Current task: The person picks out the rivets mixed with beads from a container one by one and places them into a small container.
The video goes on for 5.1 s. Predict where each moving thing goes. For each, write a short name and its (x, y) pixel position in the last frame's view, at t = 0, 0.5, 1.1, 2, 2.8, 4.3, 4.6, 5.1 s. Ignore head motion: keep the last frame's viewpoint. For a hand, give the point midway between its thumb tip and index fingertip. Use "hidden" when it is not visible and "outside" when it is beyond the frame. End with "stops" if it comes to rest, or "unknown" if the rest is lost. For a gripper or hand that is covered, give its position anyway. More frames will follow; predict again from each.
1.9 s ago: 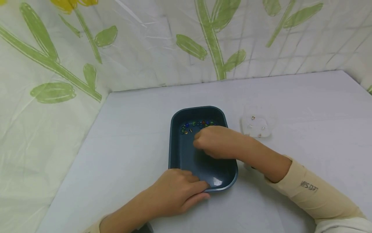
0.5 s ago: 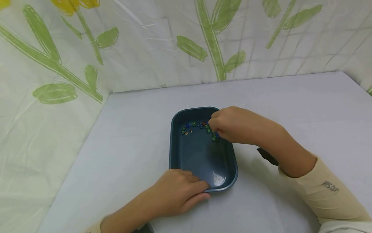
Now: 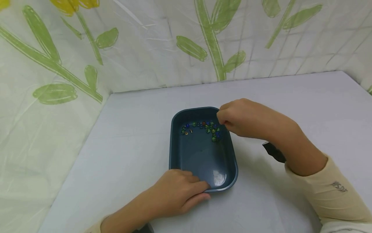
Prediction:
small metal rivet: hidden hidden (253, 99) (252, 126) stops
right hand: (230, 123) (241, 113) (254, 103) (267, 91) (243, 103) (188, 141) (188, 144) (189, 144)

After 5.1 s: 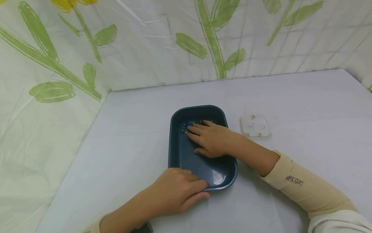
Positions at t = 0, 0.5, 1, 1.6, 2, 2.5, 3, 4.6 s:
right hand: (188, 143) (198, 143) (199, 142) (196, 144) (196, 144) (199, 140) (203, 135) (233, 110)

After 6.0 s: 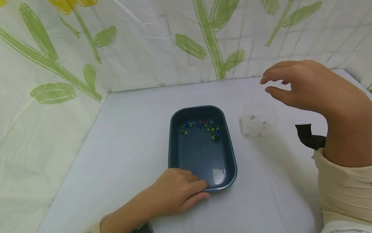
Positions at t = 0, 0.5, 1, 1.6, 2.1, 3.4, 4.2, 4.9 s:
right hand: (263, 90) (249, 99) (214, 118) (189, 134) (187, 141) (191, 141) (198, 135) (210, 129)

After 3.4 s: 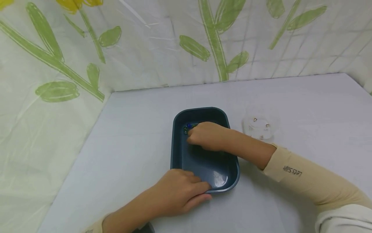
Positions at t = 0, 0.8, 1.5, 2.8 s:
right hand: (193, 142) (201, 136) (213, 131) (259, 124)

